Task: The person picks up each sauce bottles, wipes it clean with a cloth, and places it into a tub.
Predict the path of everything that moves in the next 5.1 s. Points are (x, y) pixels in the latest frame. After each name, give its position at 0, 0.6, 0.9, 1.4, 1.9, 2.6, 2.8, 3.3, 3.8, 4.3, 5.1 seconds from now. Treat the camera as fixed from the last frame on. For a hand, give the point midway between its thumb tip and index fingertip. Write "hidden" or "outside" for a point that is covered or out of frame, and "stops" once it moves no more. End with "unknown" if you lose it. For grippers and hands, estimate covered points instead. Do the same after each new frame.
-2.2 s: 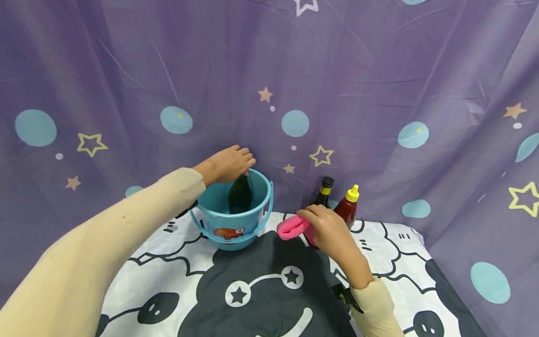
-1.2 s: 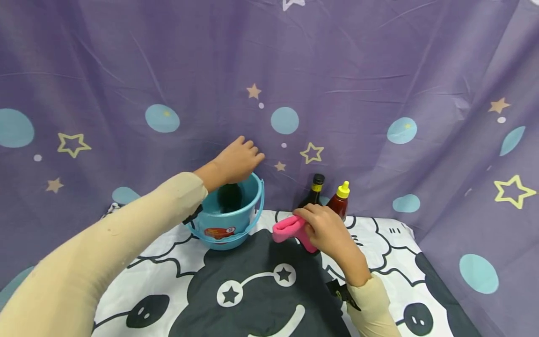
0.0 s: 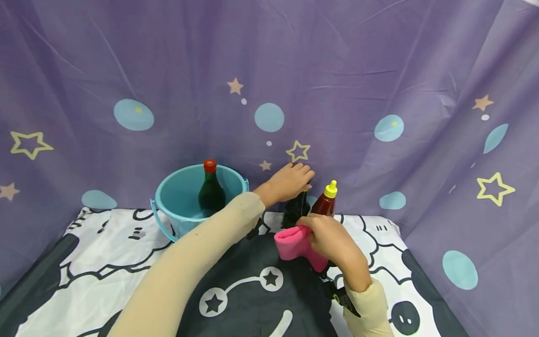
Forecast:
dark sauce bottle with black cap and yellow neck band: (296, 205) (289, 209) (281, 215) (279, 227) (269, 230) (268, 233) (267, 234) (264, 234) stops
pink cloth: (296, 244) (298, 241) (299, 231) (305, 210) (310, 202) (305, 204) (306, 203) (299, 200) (287, 209) (280, 200) (282, 214)
left hand: (304, 182) (293, 187) (288, 186) (286, 193) (276, 197) (278, 204) (279, 204) (272, 203) stops
right hand: (299, 231) (302, 231) (304, 219) (316, 197) (325, 194) (320, 195) (318, 196) (307, 193) (285, 209) (279, 212) (282, 223)

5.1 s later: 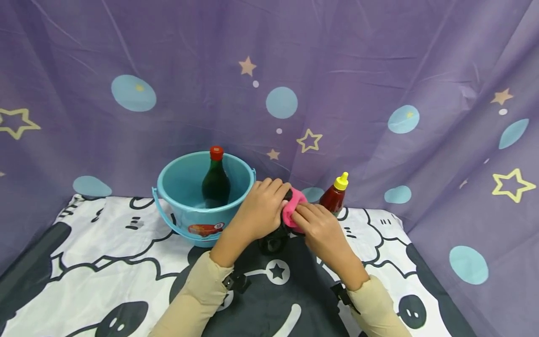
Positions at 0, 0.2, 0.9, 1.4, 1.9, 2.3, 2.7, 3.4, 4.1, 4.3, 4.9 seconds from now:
pink cloth: (293, 207) (293, 208) (292, 216) (296, 220) (297, 223) (297, 224) (305, 215) (291, 202) (297, 201) (296, 202) (297, 212)
right hand: (293, 216) (291, 217) (291, 225) (297, 229) (298, 239) (297, 244) (310, 208) (278, 218) (283, 219) (282, 220) (278, 229)

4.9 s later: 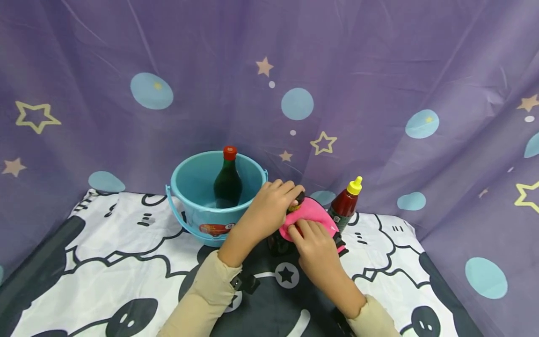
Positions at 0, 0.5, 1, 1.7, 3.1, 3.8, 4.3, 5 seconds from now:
dark sauce bottle with black cap and yellow neck band: (280, 235) (279, 236) (277, 239) (285, 228) (290, 230) stops
pink cloth: (309, 215) (306, 218) (308, 221) (309, 231) (314, 245) (310, 243) (332, 199) (303, 194)
right hand: (290, 232) (291, 238) (290, 244) (286, 253) (285, 270) (313, 242) (337, 201) (299, 212)

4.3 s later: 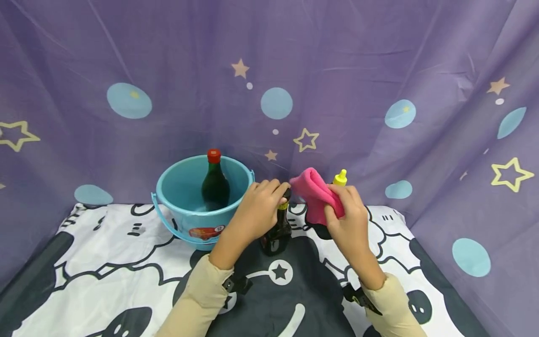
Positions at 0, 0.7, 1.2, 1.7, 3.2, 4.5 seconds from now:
pink cloth: (316, 194) (288, 191) (294, 193) (293, 195) (293, 209) (297, 219)
right hand: (321, 195) (286, 209) (290, 209) (290, 211) (283, 226) (279, 246)

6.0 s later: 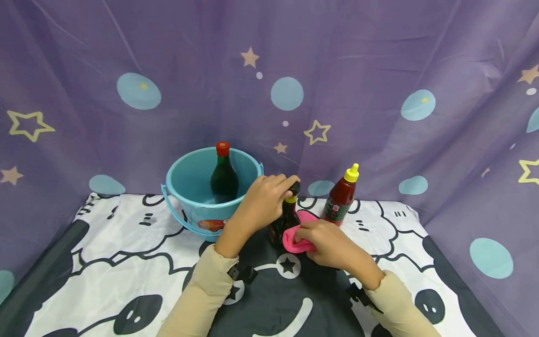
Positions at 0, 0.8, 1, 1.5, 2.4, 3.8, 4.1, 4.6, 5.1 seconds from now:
dark sauce bottle with black cap and yellow neck band: (285, 221) (283, 223) (281, 224) (283, 225) (276, 230) (284, 218) (285, 219) stops
pink cloth: (299, 232) (303, 201) (300, 201) (306, 194) (309, 207) (311, 225) (312, 227) (310, 230) (323, 212)
right hand: (299, 248) (297, 211) (288, 214) (290, 215) (284, 231) (286, 252) (288, 258) (298, 253) (340, 198)

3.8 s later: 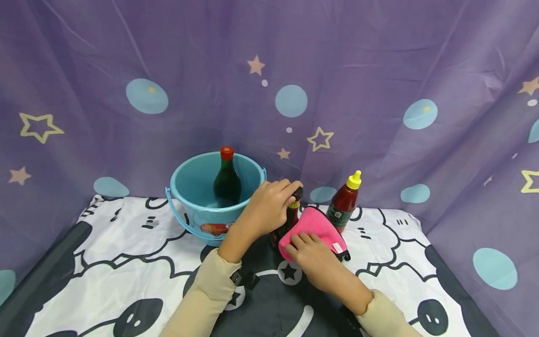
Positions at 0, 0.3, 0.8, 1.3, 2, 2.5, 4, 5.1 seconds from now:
pink cloth: (313, 230) (314, 232) (312, 235) (326, 217) (336, 201) (333, 189) (309, 200) (310, 207)
right hand: (288, 258) (289, 263) (300, 258) (343, 204) (358, 193) (353, 179) (305, 203) (303, 213)

